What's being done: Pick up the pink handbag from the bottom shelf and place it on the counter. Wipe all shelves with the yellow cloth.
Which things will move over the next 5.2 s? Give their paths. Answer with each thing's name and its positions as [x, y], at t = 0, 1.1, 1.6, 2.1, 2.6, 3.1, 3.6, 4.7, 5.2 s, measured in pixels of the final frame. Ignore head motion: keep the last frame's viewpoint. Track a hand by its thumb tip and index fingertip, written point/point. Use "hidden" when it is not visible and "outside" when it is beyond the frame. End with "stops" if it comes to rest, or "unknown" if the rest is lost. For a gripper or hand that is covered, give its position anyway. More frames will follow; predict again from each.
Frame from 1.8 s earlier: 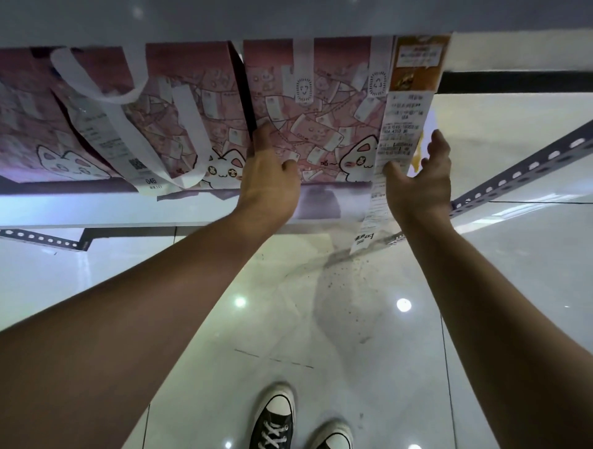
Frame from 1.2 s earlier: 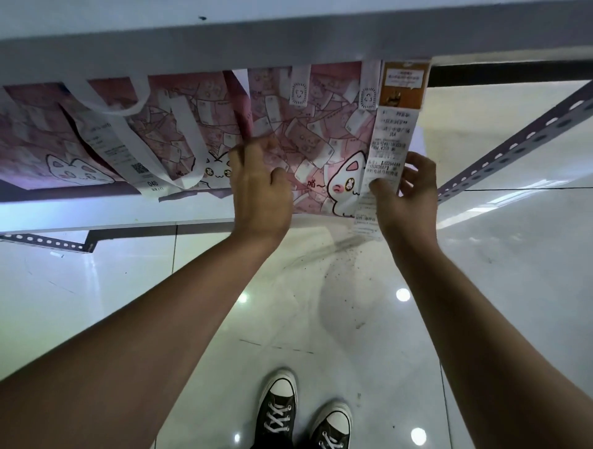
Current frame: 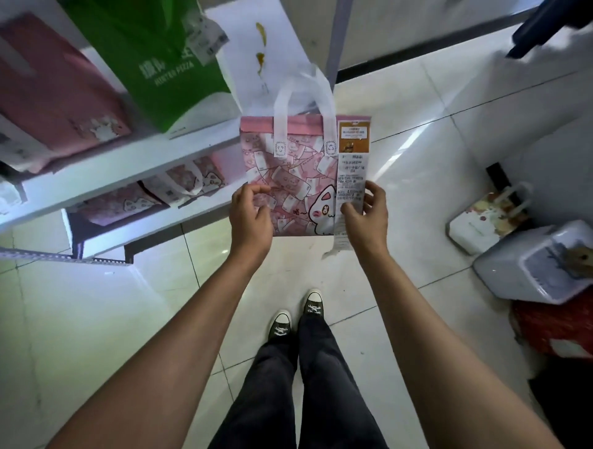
pink handbag with long receipt: [304, 176] outside outside hidden outside outside outside outside outside
left hand: [265, 203]/[271, 191] outside outside outside outside outside outside outside outside
right hand: [349, 206]/[365, 183] outside outside unknown

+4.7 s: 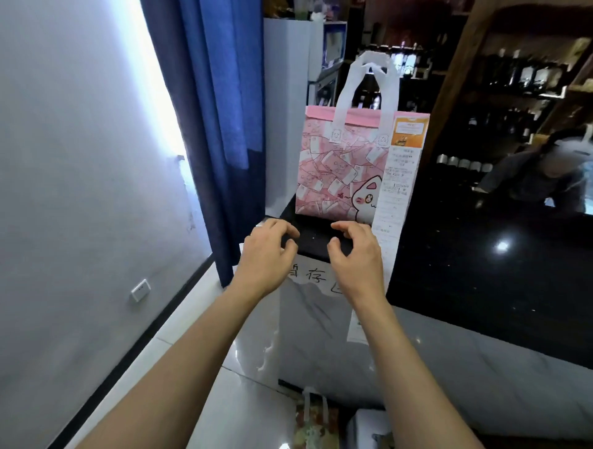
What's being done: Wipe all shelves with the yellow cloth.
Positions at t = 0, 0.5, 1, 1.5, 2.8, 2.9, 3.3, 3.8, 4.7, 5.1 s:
left hand: [291, 239]/[299, 237] [215, 354]/[221, 342] outside unknown
right hand: [333, 239]/[331, 225] [257, 316]/[250, 304] outside unknown

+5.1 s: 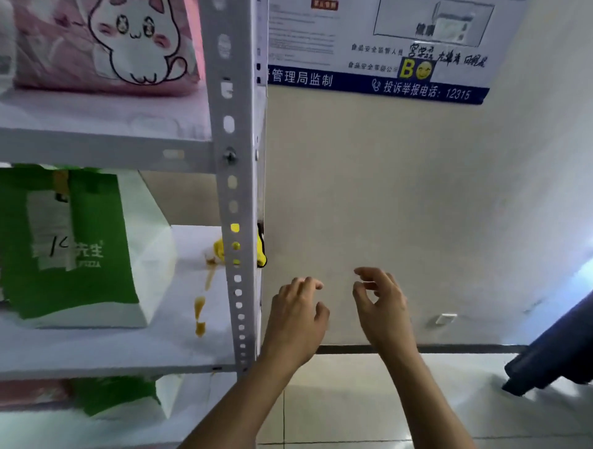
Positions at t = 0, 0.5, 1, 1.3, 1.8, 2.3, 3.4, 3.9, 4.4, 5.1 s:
yellow cloth: [243, 246] [243, 246] [231, 234] [232, 264] [223, 303] [223, 281] [219, 305] [219, 259] [230, 252] [328, 138]
left hand: [321, 297]/[322, 280] [283, 284]/[274, 273] [278, 313]/[258, 306] [286, 319]/[257, 312] [291, 318]/[262, 313] [290, 332]/[261, 317] [290, 334]/[264, 324] [279, 321]/[251, 315] [285, 332]/[255, 320] [326, 189]/[304, 163]
right hand: [354, 279]/[351, 269] [260, 233]/[256, 225] [222, 252]/[223, 250] [232, 275]/[212, 275] [219, 321]/[218, 324] [213, 291]/[210, 290] [217, 317]/[196, 306] [216, 270]/[202, 254] [231, 263]/[219, 254] [329, 147]/[319, 119]

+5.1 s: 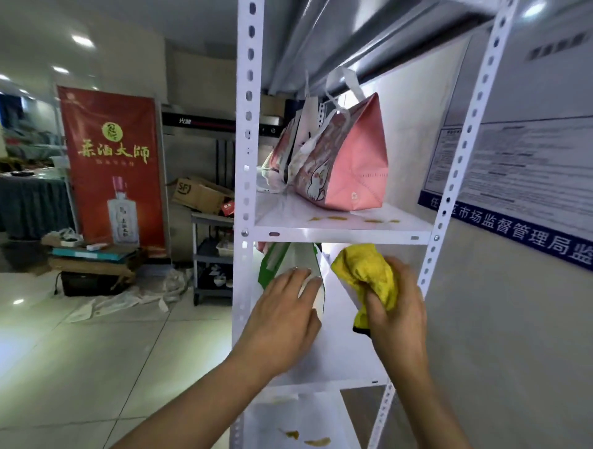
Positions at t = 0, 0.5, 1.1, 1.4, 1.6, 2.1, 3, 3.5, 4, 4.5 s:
yellow cloth: [368, 280] [308, 210] [340, 218] [373, 219] [384, 216] [367, 218] [371, 221] [347, 222] [340, 264] [359, 366]
left hand: [312, 310]/[318, 278] [285, 261]/[285, 234] [285, 256]/[287, 228] [287, 257]/[286, 231] [288, 258]/[288, 231] [285, 262]/[286, 223] [278, 267]/[281, 228] [285, 271]/[285, 228] [286, 329]/[290, 281] [297, 405]/[302, 366]
right hand: [369, 291]/[377, 260] [306, 219]/[299, 200] [342, 216]/[342, 215] [369, 217]/[371, 217] [380, 214]/[381, 215] [354, 218]/[357, 220] [363, 214]/[367, 214] [337, 217]/[345, 221] [345, 262]/[349, 247] [363, 366]/[362, 348]

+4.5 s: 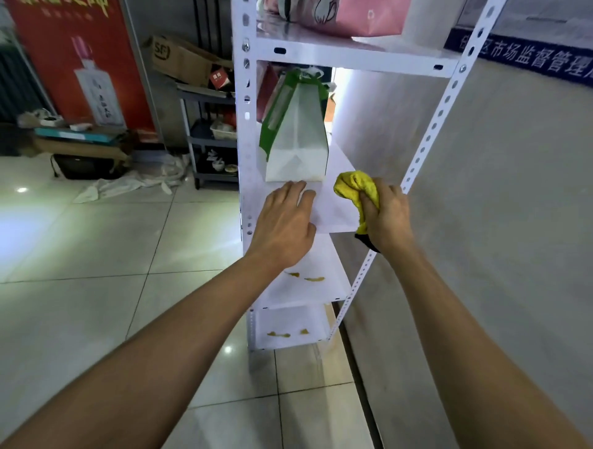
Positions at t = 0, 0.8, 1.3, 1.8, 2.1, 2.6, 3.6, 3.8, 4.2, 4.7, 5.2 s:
yellow cloth: [359, 199] [332, 291] [320, 281] [284, 279] [266, 273] [266, 276] [320, 268] [315, 272] [287, 278] [273, 277] [295, 309]
left hand: [303, 223]/[307, 196] [307, 314]/[304, 296] [284, 322]/[281, 305] [278, 321]/[273, 303] [281, 323]/[273, 298] [280, 326]/[273, 301] [278, 328]/[273, 304] [279, 325]/[272, 304] [279, 325]/[273, 304] [276, 330]/[272, 306] [279, 354]/[273, 336]
right hand: [364, 198]/[364, 185] [334, 288]/[329, 278] [312, 283]/[318, 273] [278, 280]/[281, 269] [260, 275]/[261, 265] [263, 277]/[264, 269] [311, 272]/[317, 261] [304, 275]/[312, 266] [280, 281]/[280, 269] [267, 282]/[267, 271] [296, 316]/[295, 304]

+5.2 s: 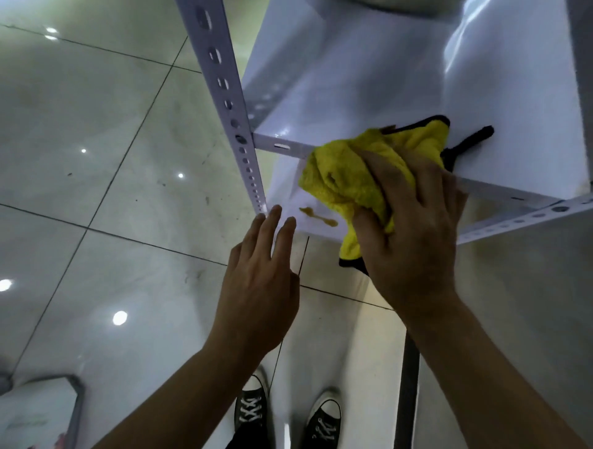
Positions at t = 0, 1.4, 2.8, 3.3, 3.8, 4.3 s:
yellow cloth: [371, 181] [312, 191] [330, 184] [331, 205] [346, 206] [350, 218]
left hand: [284, 274]/[286, 225] [289, 255]/[287, 225] [289, 253]/[287, 226] [292, 246]/[293, 228] [296, 244]/[297, 225] [298, 245]/[302, 227]
right hand: [363, 203]/[374, 165] [298, 199]/[301, 182] [317, 191]/[323, 174] [321, 211]/[326, 192] [334, 212]/[342, 193] [339, 224]/[347, 205]

